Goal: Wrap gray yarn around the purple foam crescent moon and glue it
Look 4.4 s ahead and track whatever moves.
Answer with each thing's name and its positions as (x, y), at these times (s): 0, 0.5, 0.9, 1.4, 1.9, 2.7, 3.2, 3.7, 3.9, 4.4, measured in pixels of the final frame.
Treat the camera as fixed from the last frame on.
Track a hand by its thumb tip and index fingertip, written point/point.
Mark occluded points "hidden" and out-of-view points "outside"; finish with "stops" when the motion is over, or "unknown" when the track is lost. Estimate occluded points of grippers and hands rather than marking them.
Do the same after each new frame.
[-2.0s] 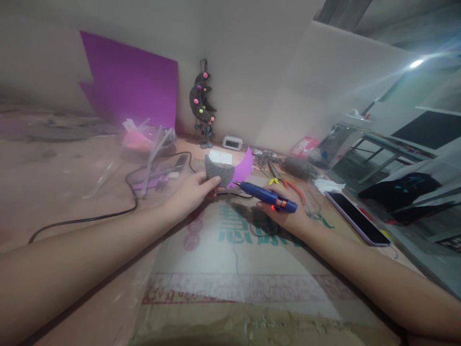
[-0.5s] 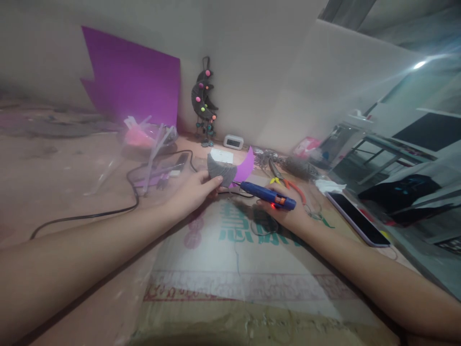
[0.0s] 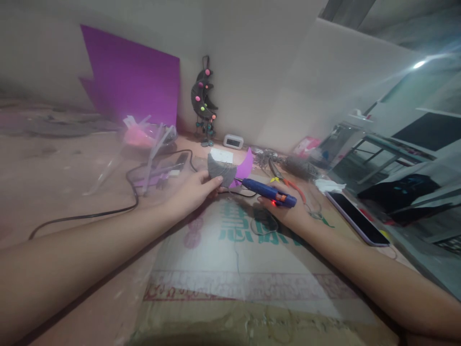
blue hot glue gun: (268, 192) (269, 189) (270, 188) (271, 187) (276, 188) (286, 157) (243, 144) (237, 147) stops
purple foam crescent moon with gray yarn: (232, 176) (233, 177) (233, 179) (234, 180) (234, 175) (242, 184) (242, 186) (232, 174) (231, 173) (222, 166)
left hand: (224, 178)/(220, 187) (224, 179)/(222, 187) (225, 180)/(223, 188) (228, 183)/(226, 190) (224, 179)/(223, 187) (227, 186)/(227, 190) (231, 187)/(232, 188) (228, 183)/(224, 189) (226, 180)/(220, 187) (219, 172)/(215, 182)
right hand: (259, 199)/(262, 195) (260, 195)/(264, 192) (260, 195)/(264, 192) (261, 194)/(266, 191) (264, 194)/(266, 191) (286, 160)/(280, 166) (241, 152)/(243, 149) (254, 158)/(254, 150) (248, 177)/(242, 181) (250, 220)/(252, 217)

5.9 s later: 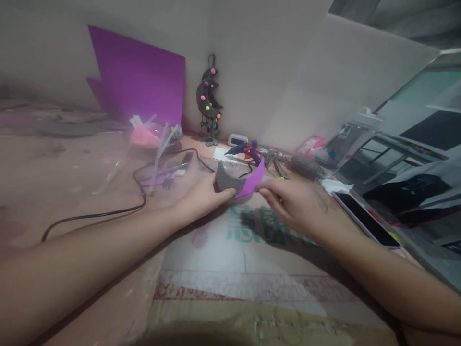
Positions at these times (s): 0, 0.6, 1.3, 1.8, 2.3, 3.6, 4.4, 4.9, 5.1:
purple foam crescent moon with gray yarn: (241, 186) (245, 191) (252, 202) (253, 200) (246, 186) (248, 185) (244, 185) (247, 195) (248, 196)
left hand: (236, 190)/(236, 179) (236, 191)/(237, 180) (240, 201)/(246, 184) (242, 199)/(246, 184) (236, 187)/(220, 153) (238, 196)/(237, 185) (228, 180)/(228, 156) (231, 184)/(232, 161) (231, 184)/(233, 163)
right hand: (260, 192)/(256, 196) (275, 170)/(276, 174) (275, 168)/(274, 171) (269, 174)/(265, 174) (258, 180)/(261, 196) (259, 180)/(261, 199) (254, 192)/(255, 185) (254, 194)/(249, 184) (256, 196)/(252, 190)

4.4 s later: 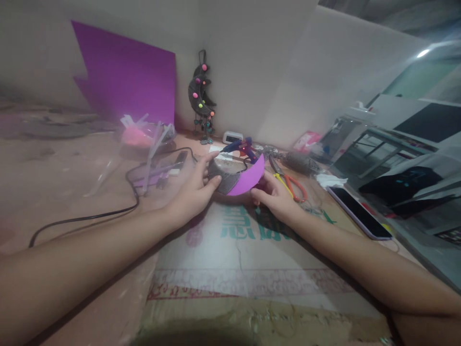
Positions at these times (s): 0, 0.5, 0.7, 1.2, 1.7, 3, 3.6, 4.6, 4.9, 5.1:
purple foam crescent moon with gray yarn: (238, 183) (241, 193) (242, 194) (244, 196) (240, 184) (244, 185) (243, 186) (247, 192) stops
left hand: (222, 178)/(221, 154) (225, 182)/(226, 159) (225, 182)/(227, 161) (227, 184)/(232, 166) (226, 185)/(227, 168) (231, 192)/(240, 175) (229, 186)/(235, 186) (231, 184)/(232, 191) (233, 186)/(235, 192) (233, 186)/(233, 196)
right hand: (248, 189)/(249, 182) (248, 191)/(244, 181) (250, 193)/(246, 187) (247, 188)/(245, 185) (252, 179)/(253, 191) (240, 198)/(241, 202) (239, 199)/(242, 203) (249, 184)/(247, 190) (252, 181)/(246, 188) (249, 185)/(247, 185)

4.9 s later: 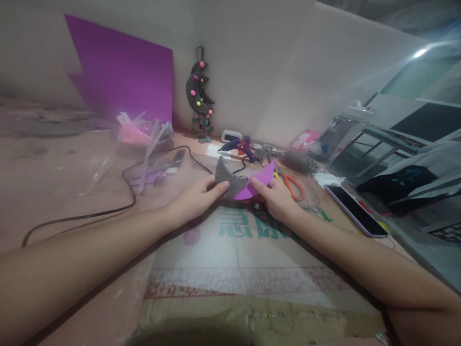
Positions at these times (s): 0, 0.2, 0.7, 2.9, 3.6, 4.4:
blue hot glue gun: (240, 145) (240, 145) (240, 145) (240, 145) (239, 144) (265, 137)
purple foam crescent moon with gray yarn: (244, 188) (244, 191) (245, 190) (236, 173) (240, 181) (240, 181)
left hand: (231, 185)/(233, 191) (231, 185)/(231, 195) (229, 181)/(229, 192) (221, 175)/(216, 187) (224, 180)/(222, 188) (225, 180)/(223, 188)
right hand: (250, 179)/(244, 186) (247, 183)/(245, 184) (251, 178)/(249, 187) (277, 182)/(279, 187) (248, 159)/(246, 148) (257, 147)/(257, 151)

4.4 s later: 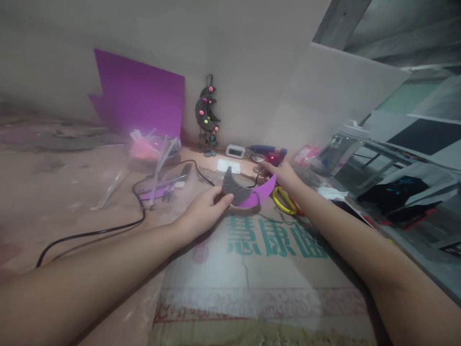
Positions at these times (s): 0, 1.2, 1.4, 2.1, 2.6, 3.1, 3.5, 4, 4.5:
blue hot glue gun: (269, 154) (287, 202) (288, 202) (282, 203) stops
left hand: (233, 196)/(231, 203) (227, 189)/(224, 199) stops
right hand: (262, 163)/(262, 167) (275, 207)/(275, 209) (275, 205)/(278, 208) (272, 209)/(277, 211) (272, 209)/(281, 213) (272, 209)/(282, 213) (271, 209)/(283, 213) (272, 208)/(280, 210) (272, 207)/(280, 208)

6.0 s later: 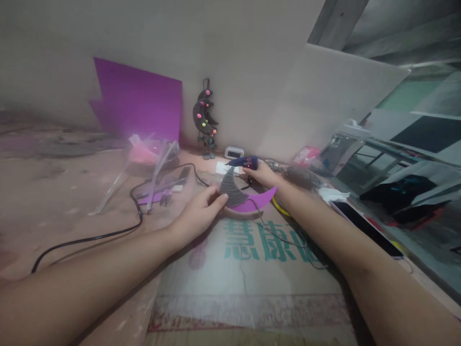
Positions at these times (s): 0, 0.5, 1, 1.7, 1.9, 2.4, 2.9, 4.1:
purple foam crescent moon with gray yarn: (243, 201) (242, 197) (240, 197) (249, 214) (252, 219) (248, 207) (247, 206) (249, 209)
left hand: (227, 195)/(226, 204) (226, 192)/(223, 201) (223, 190)/(222, 197) (231, 201)/(228, 211) (233, 204)/(228, 216) (229, 197)/(225, 207) (231, 196)/(230, 204) (237, 207)/(238, 208)
right hand: (243, 169)/(245, 166) (269, 174)/(265, 165) (261, 209)/(263, 216) (274, 187)/(276, 195) (275, 186)/(276, 193) (280, 182)/(274, 190) (257, 210)/(264, 227) (254, 213)/(253, 229)

